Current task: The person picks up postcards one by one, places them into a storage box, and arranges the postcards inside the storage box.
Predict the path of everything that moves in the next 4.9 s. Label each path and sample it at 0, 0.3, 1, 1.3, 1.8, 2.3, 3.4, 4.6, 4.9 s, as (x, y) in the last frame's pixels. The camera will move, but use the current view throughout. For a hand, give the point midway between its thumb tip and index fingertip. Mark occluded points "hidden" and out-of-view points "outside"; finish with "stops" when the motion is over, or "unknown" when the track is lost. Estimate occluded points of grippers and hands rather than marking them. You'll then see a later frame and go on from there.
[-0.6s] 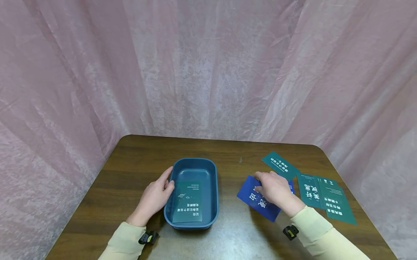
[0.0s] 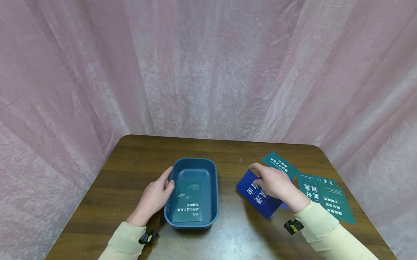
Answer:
blue postcard with four large characters: (259, 194) (254, 191) (239, 184) (227, 184) (207, 187) (193, 188) (188, 195) (187, 200) (187, 200)
right hand: (249, 175) (246, 170) (239, 165) (228, 165) (209, 170) (198, 170) (191, 178) (191, 183) (191, 183)

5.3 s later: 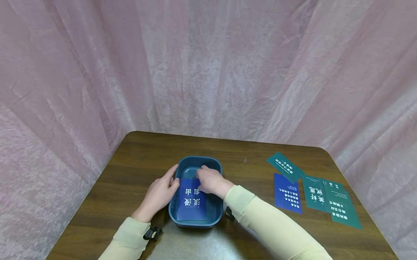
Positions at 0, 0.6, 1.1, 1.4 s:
right hand: (196, 182) (196, 183) (196, 181) (201, 172)

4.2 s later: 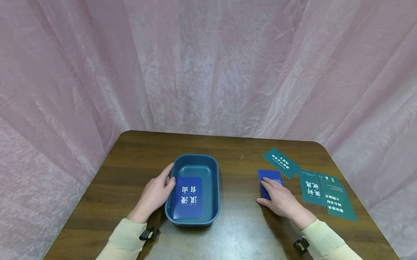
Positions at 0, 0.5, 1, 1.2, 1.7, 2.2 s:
blue postcard with lines of text: (272, 188) (263, 187) (263, 187) (262, 186) stops
right hand: (256, 190) (253, 191) (262, 181) (260, 182) (252, 182) (257, 182)

